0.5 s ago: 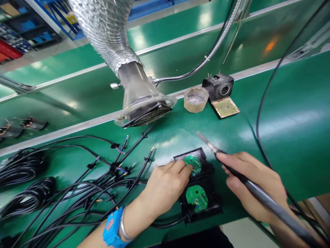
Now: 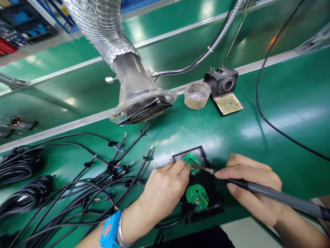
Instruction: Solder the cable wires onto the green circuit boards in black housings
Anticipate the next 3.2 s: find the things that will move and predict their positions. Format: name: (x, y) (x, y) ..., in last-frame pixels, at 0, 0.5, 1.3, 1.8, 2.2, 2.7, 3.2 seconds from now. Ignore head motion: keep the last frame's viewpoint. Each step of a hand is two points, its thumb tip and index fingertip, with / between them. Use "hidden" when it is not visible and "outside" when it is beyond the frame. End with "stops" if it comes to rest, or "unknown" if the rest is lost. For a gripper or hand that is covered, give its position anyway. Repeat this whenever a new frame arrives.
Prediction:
soldering iron with gray-black handle: (258, 189) (257, 184) (257, 183) (257, 193) (266, 193) (263, 201) (259, 197)
right hand: (231, 183)/(218, 177) (230, 180)/(218, 174) (229, 177)/(217, 172) (233, 187)/(218, 181) (239, 186)/(226, 180) (235, 193)/(222, 185) (233, 189)/(217, 184)

